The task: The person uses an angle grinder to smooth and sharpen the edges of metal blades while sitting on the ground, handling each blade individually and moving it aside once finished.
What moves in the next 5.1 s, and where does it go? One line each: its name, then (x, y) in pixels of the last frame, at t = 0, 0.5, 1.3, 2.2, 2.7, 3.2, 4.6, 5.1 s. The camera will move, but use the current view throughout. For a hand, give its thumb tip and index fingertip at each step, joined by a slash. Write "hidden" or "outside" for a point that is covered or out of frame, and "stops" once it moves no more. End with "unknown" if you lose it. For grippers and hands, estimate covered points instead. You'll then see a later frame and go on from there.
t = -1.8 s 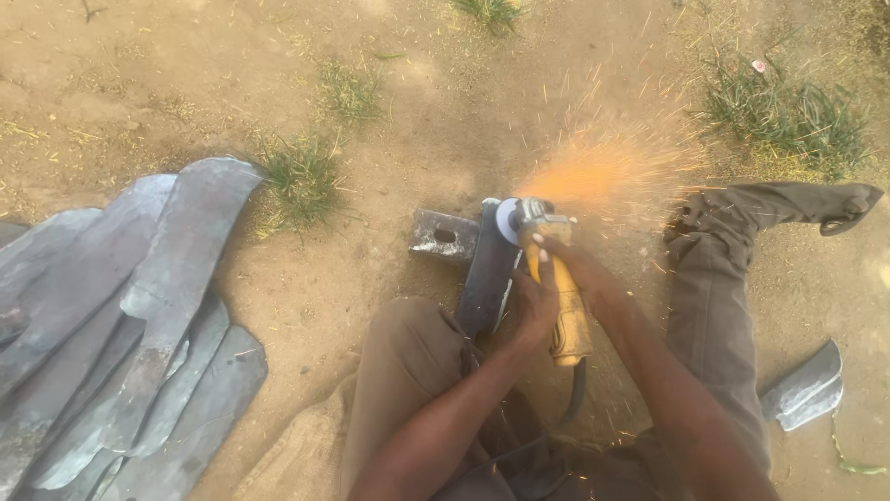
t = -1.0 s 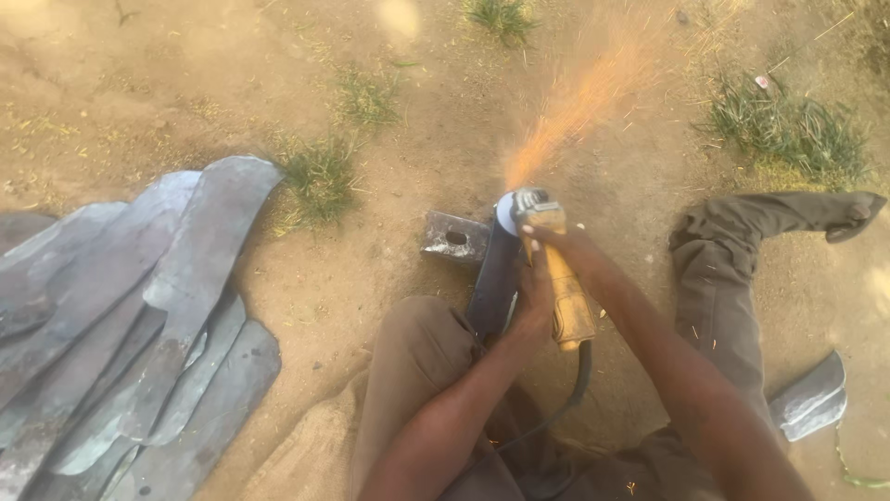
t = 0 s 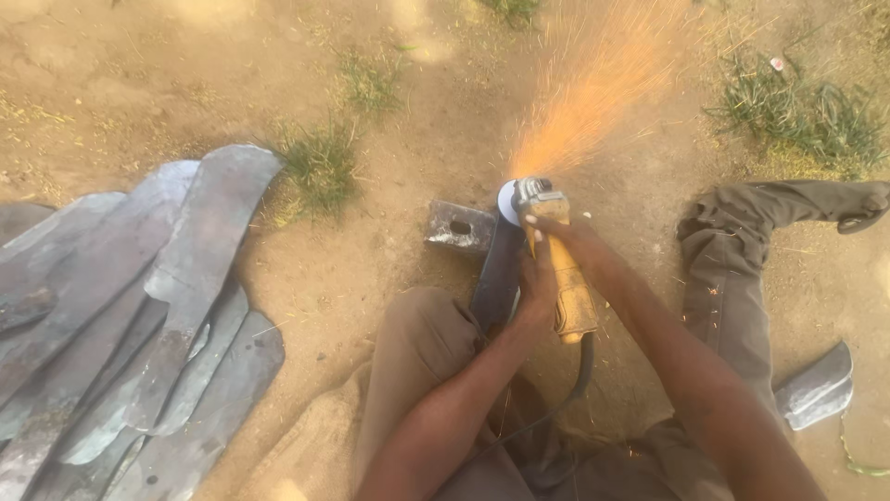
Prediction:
yellow angle grinder: (559, 257) (575, 302) (577, 286) (578, 285) (577, 285) (574, 295) (570, 264) (567, 265)
left hand: (539, 235)/(534, 239) (569, 281)/(545, 286) (567, 265)/(542, 276) (563, 262)/(547, 274) (560, 263)/(542, 275) (568, 279)/(543, 284) (556, 243)/(538, 245) (550, 243)/(541, 252)
right hand: (535, 222)/(534, 229) (564, 263)/(561, 261) (567, 247)/(558, 249) (561, 248)/(554, 246) (558, 249)/(551, 254) (566, 259)/(559, 271) (552, 227)/(544, 237) (545, 227)/(541, 237)

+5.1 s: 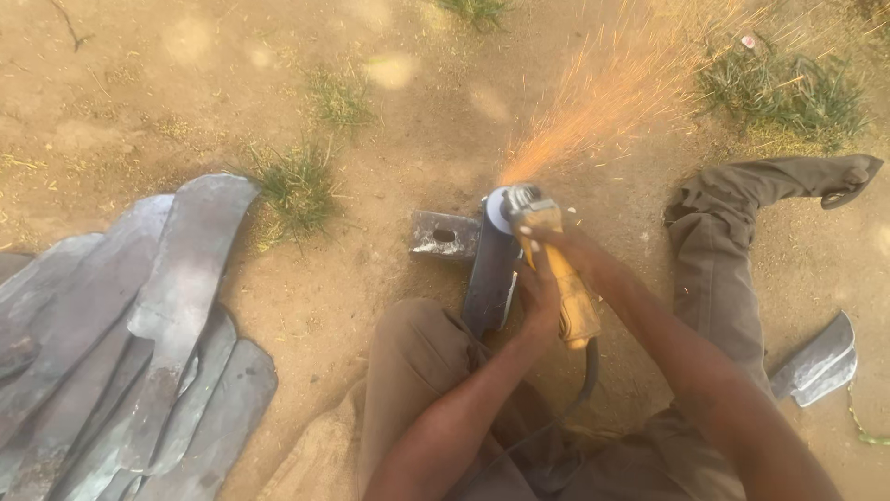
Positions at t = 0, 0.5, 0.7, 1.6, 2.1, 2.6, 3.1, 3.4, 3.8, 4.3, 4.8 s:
yellow angle grinder: (558, 264) (557, 257) (562, 263) (561, 290) (610, 323) (672, 336) (668, 325) (670, 328) (667, 321) (669, 319) (659, 326)
cleaver-shaped metal blade: (491, 267) (491, 267) (491, 267) (491, 267) (466, 238) (459, 246) (478, 230) (475, 223) (473, 219) (468, 214) (446, 211)
left hand: (538, 244)/(533, 253) (530, 241)/(524, 239) (535, 243)/(530, 239) (547, 268)/(528, 277) (460, 291)/(456, 288) (428, 292)/(420, 284) (430, 279)/(411, 254) (424, 275)/(418, 267) (430, 271)/(419, 269) (412, 262)/(409, 259) (412, 255)/(409, 255)
right hand: (529, 230)/(529, 240) (523, 227)/(523, 219) (527, 230)/(528, 222) (550, 253)/(540, 263) (622, 298)/(605, 287) (704, 314)/(680, 293) (702, 305)/(674, 288) (705, 307)/(676, 289) (703, 300)/(670, 283) (705, 297)/(672, 281) (698, 305)/(649, 289)

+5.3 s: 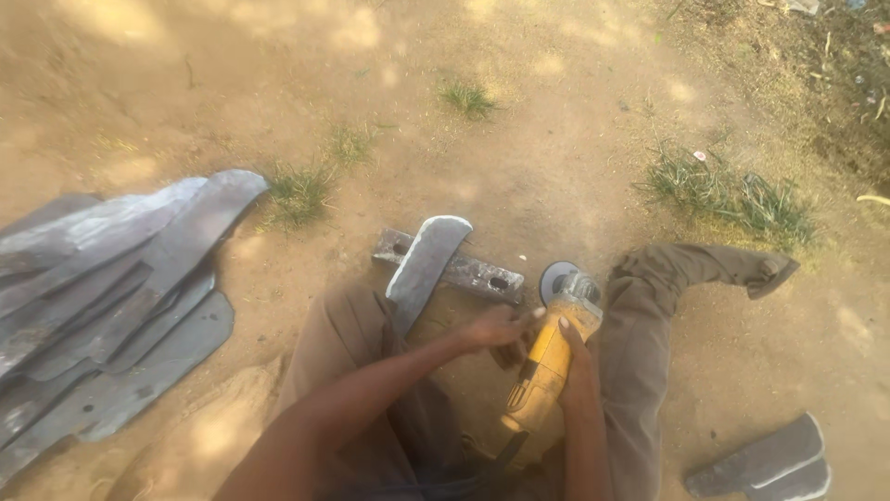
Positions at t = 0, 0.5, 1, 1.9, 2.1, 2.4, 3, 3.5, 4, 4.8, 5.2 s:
yellow angle grinder: (552, 348) (502, 280) (502, 277) (491, 266) (490, 267) (483, 264) (484, 268) (473, 265) (478, 264) (497, 272) (506, 272)
left hand: (538, 310)/(524, 345) (500, 260)/(502, 281) (496, 258)/(493, 278) (480, 250)/(483, 275) (479, 248)/(493, 259) (468, 248)/(488, 266) (462, 253)/(494, 261) (452, 261)/(475, 254) (458, 262)/(483, 261) (485, 254)/(493, 269) (492, 256)/(504, 262)
right hand: (564, 322)/(553, 315) (498, 246)/(492, 261) (490, 239)/(487, 254) (470, 233)/(473, 247) (471, 234)/(473, 246) (459, 235)/(469, 256) (453, 243)/(478, 260) (441, 243)/(455, 257) (448, 239)/(458, 250) (477, 238)/(479, 249) (486, 236)/(485, 249)

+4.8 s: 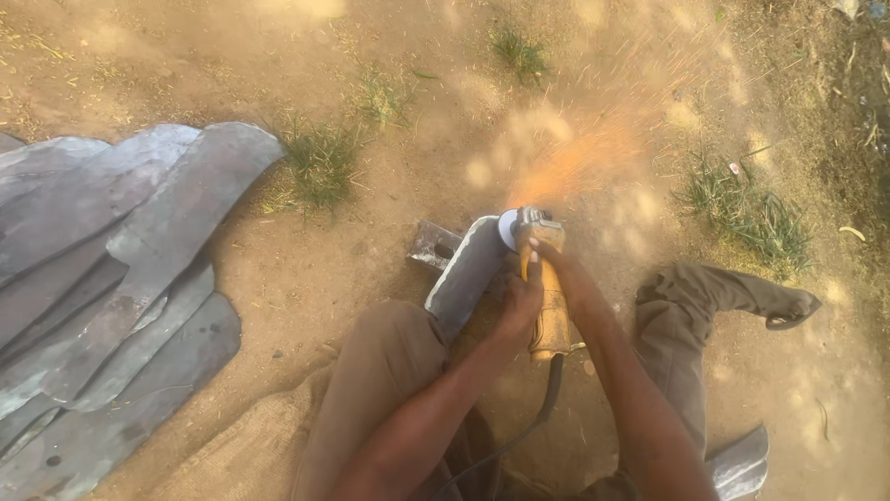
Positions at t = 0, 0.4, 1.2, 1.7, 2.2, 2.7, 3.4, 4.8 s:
yellow angle grinder: (544, 281) (551, 280) (559, 282) (523, 277) (524, 279) (531, 278) (561, 301) (622, 417)
cleaver-shaped metal blade: (464, 276) (464, 276) (464, 276) (464, 276) (464, 276) (464, 276) (464, 276) (457, 247)
left hand: (534, 258)/(527, 266) (540, 260)/(542, 262) (556, 263)/(559, 279) (490, 269)/(514, 252) (496, 273)/(520, 262) (514, 266)/(531, 264) (566, 288)/(541, 282) (417, 294)/(412, 288)
right hand: (536, 244)/(527, 250) (541, 238)/(528, 247) (552, 238)/(536, 247) (490, 259)/(497, 264) (491, 263)/(494, 262) (514, 250)/(517, 264) (565, 256)/(544, 257) (655, 404)/(630, 387)

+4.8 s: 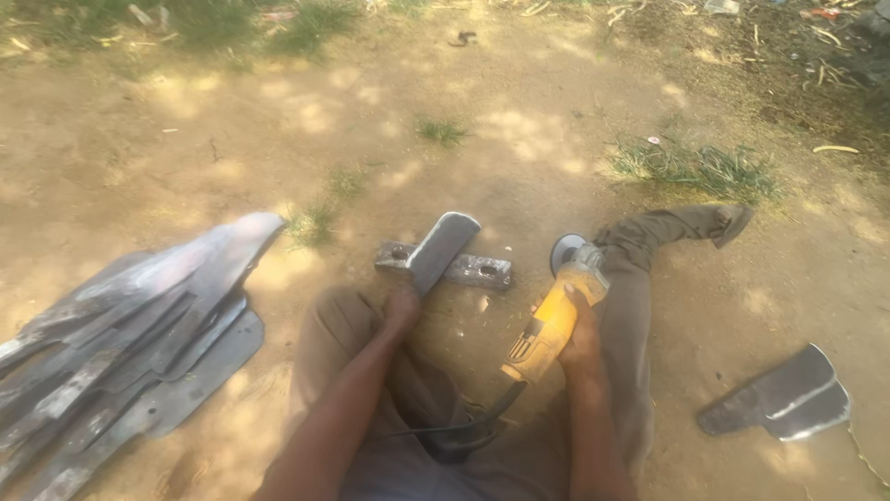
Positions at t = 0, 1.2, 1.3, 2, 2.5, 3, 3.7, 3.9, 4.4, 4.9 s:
yellow angle grinder: (556, 310) (553, 324) (553, 323) (536, 314) (530, 316) (535, 314) (532, 314) (526, 320) (520, 322) (518, 321)
cleaver-shaped metal blade: (439, 253) (469, 277) stops
left hand: (414, 291)/(413, 290) (407, 286)/(401, 279) (398, 286)/(396, 280) (398, 283)/(400, 280) stops
right hand: (571, 289)/(557, 288) (561, 296)/(551, 299) (557, 296)/(549, 300) (527, 289)/(527, 295) (522, 293)/(522, 297) (525, 292)/(526, 298) (524, 292)/(524, 300) (518, 297)/(519, 302) (512, 298)/(514, 302) (509, 299)/(512, 303)

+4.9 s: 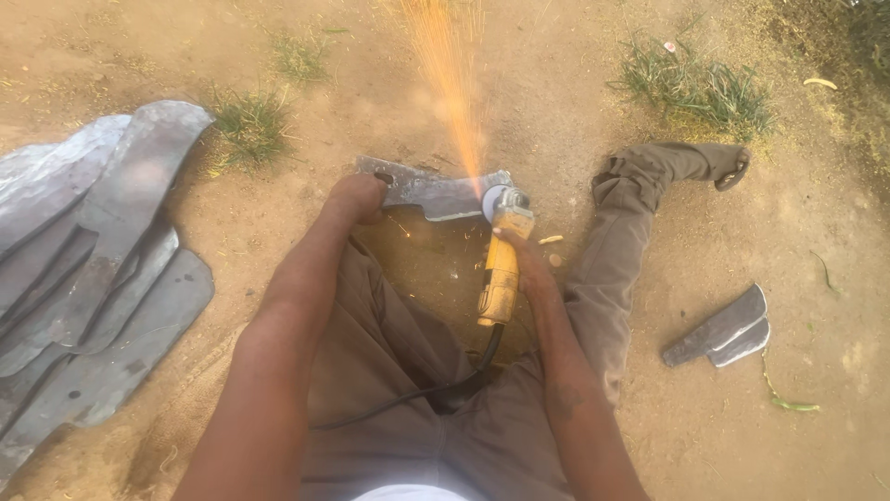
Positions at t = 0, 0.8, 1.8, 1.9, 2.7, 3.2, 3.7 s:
yellow angle grinder: (503, 256) (488, 261) (483, 259) (487, 257) (465, 266) (488, 259) (494, 260)
right hand: (498, 232)/(496, 235) (479, 239)/(477, 241) (475, 238)/(474, 240) (480, 235)/(478, 238) (454, 248)/(454, 249) (481, 236)/(478, 238) (487, 237)/(484, 240)

